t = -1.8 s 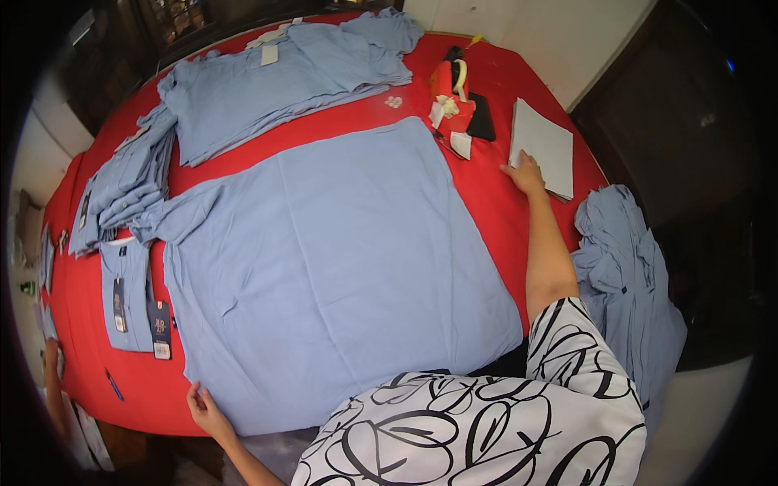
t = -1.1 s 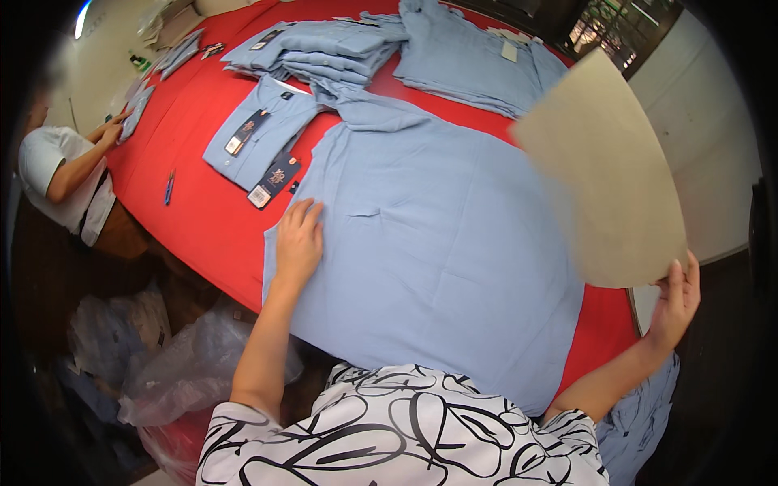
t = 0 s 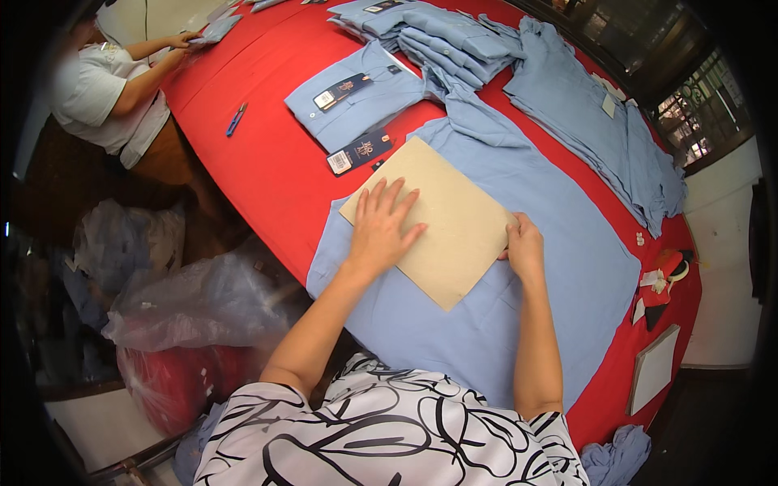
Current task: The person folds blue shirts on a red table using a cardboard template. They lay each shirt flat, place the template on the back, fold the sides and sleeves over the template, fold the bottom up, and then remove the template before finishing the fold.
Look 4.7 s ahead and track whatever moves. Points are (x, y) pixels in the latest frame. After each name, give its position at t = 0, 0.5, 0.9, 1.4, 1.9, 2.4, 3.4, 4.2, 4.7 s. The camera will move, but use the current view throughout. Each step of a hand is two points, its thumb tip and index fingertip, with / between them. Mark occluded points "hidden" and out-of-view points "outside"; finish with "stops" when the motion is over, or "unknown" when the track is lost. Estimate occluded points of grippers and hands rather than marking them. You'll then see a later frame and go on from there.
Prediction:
right hand: (511, 224)/(504, 221) (507, 225)/(502, 220) (505, 224)/(501, 220) (505, 227)/(502, 221) (460, 173)/(449, 152) (413, 152)/(411, 133) (406, 156)/(414, 129) (491, 209)/(489, 195) (590, 344)/(600, 337)

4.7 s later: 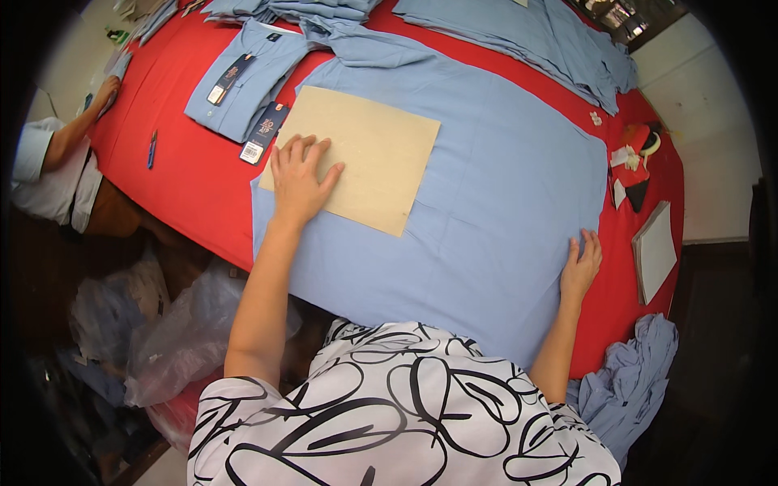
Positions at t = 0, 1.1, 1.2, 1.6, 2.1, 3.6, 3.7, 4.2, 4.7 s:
light blue shirt with hang tag: (440, 207) (441, 178) (425, 169) (412, 194) (410, 202) (449, 224) stops
left hand: (341, 168)/(326, 140) (355, 174)/(335, 133) (353, 176)/(332, 138) (300, 169)/(303, 150) (282, 162)/(296, 133) (297, 166)/(302, 161) (297, 166)/(302, 160) (298, 162)/(303, 158) (299, 160)/(304, 157)
right hand: (576, 240)/(585, 230) (412, 59)/(420, 49) (370, 58)/(373, 46) (322, 115)/(317, 90) (366, 133)/(348, 120) (592, 226)/(594, 236) (576, 249)/(583, 254) (588, 248)/(598, 220) (581, 266)/(602, 246)

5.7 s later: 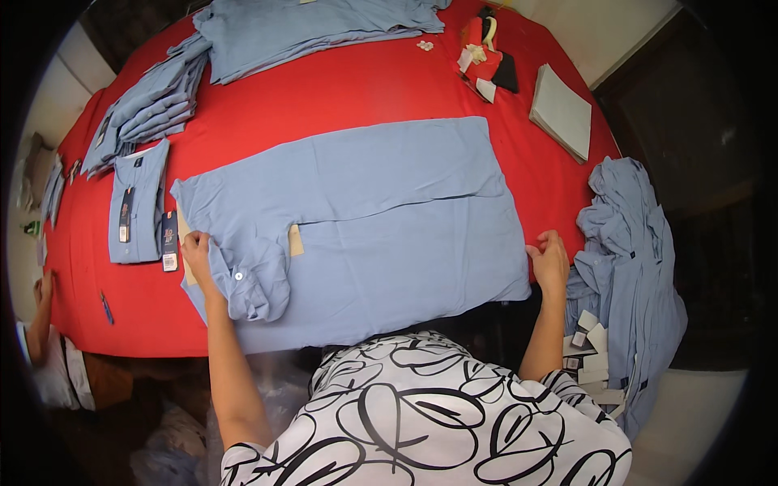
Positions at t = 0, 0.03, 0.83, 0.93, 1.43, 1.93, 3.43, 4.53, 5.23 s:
light blue shirt with hang tag: (353, 225) (352, 224) (304, 235) (305, 231) (291, 219) (290, 222) (320, 230) (320, 246) (284, 204)
left hand: (209, 242)/(208, 234) (209, 242)/(208, 234) (227, 265)/(210, 235) (228, 261)/(212, 231) (228, 263)/(212, 234) (227, 265)/(203, 228) (232, 268)/(213, 231) (205, 227)/(214, 240) (209, 239)/(199, 233)
right hand: (527, 249)/(539, 245) (524, 243)/(538, 236) (285, 194)/(276, 180) (237, 200)/(227, 187) (208, 215)/(197, 197) (215, 225)/(212, 210) (357, 157)/(369, 141) (310, 370)/(326, 359) (255, 238)/(252, 232)

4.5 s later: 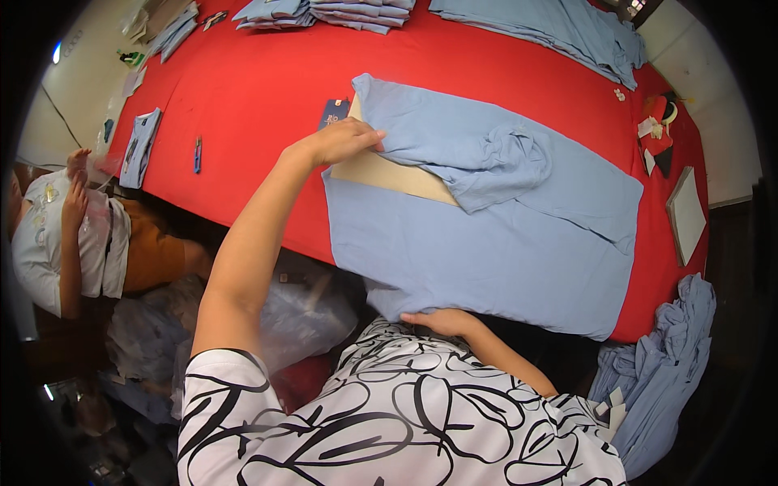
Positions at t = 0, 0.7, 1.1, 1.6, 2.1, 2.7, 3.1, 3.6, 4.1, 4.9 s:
light blue shirt with hang tag: (480, 213) (473, 158) (484, 161) (511, 179) (520, 177) (526, 181) (525, 181) (521, 176) (524, 181) (503, 172)
left hand: (383, 134)/(375, 150) (369, 147)/(361, 136) (369, 130)/(368, 117) (367, 122)/(365, 114) (358, 114)/(353, 107) (349, 111)/(345, 111) (353, 109)/(349, 108) (353, 110)/(347, 109) (360, 113)/(355, 111) (387, 125)/(381, 116)
right hand: (401, 318)/(410, 314) (438, 173)/(433, 165) (418, 188)/(422, 155) (557, 302)/(568, 294) (641, 215)/(640, 215) (637, 190)/(636, 204) (640, 185)/(637, 197) (623, 222)/(629, 223) (627, 248)/(630, 228) (584, 132)/(577, 112)

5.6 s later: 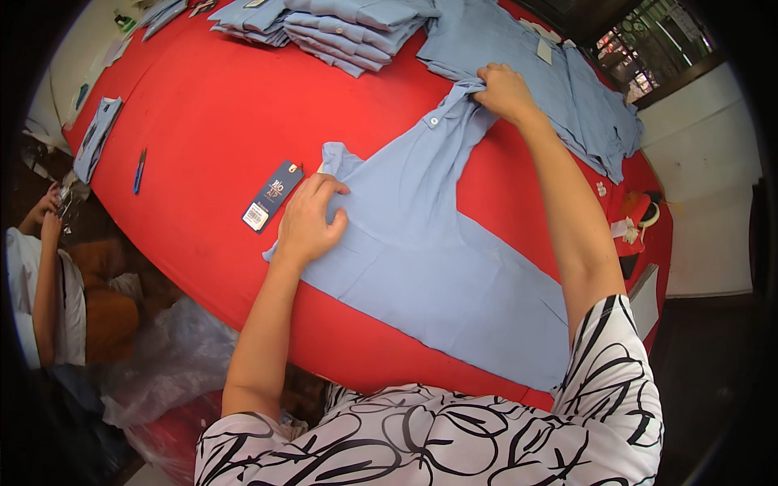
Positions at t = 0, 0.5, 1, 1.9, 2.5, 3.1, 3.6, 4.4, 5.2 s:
light blue shirt with hang tag: (432, 267) (454, 277) (463, 289) (458, 289) (455, 286) (455, 284) (467, 294) (448, 285) (447, 286)
left hand: (339, 210)/(341, 194) (329, 205)/(334, 184) (317, 217)/(334, 204) (315, 201)/(330, 189) (366, 228)/(384, 201) (484, 313)/(496, 287) (456, 269)/(468, 248) (434, 334)/(433, 319) (429, 344)/(427, 327)
right hand: (484, 90)/(482, 82) (485, 331)/(477, 316) (485, 345)/(477, 339) (413, 326)/(412, 289) (560, 344)/(571, 331) (561, 363)/(569, 359) (454, 337)/(470, 309) (512, 327)/(524, 333) (519, 328)/(527, 339)

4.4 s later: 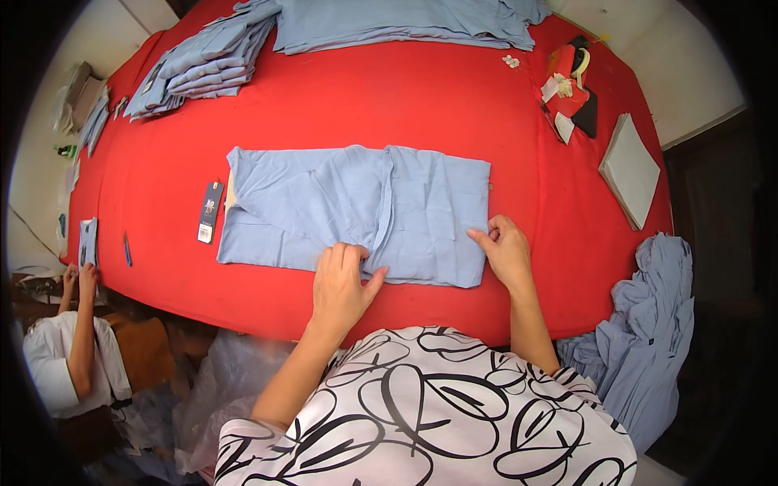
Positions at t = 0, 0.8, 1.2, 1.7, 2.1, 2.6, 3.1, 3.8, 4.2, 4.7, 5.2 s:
light blue shirt with hang tag: (359, 214) (359, 216) (339, 214) (282, 210) (284, 210) (350, 200) (419, 189) (432, 167) stops
left hand: (377, 267)/(365, 252) (375, 278)/(365, 263) (459, 250)/(415, 188) (231, 208)/(219, 204) (235, 214)/(223, 215) (304, 235)/(291, 239) (399, 249)/(397, 257) (398, 259)/(397, 254) (372, 216)/(368, 211) (376, 222)/(372, 221) (379, 220)/(370, 227)
right hand: (470, 233)/(491, 236) (479, 231)/(496, 240) (458, 213)/(440, 211) (424, 227)/(412, 228) (411, 222)/(403, 213) (421, 198)/(420, 161) (401, 145)/(409, 110) (458, 190)/(455, 170) (487, 233)/(487, 224) (485, 235)/(485, 229) (482, 233)/(484, 235)

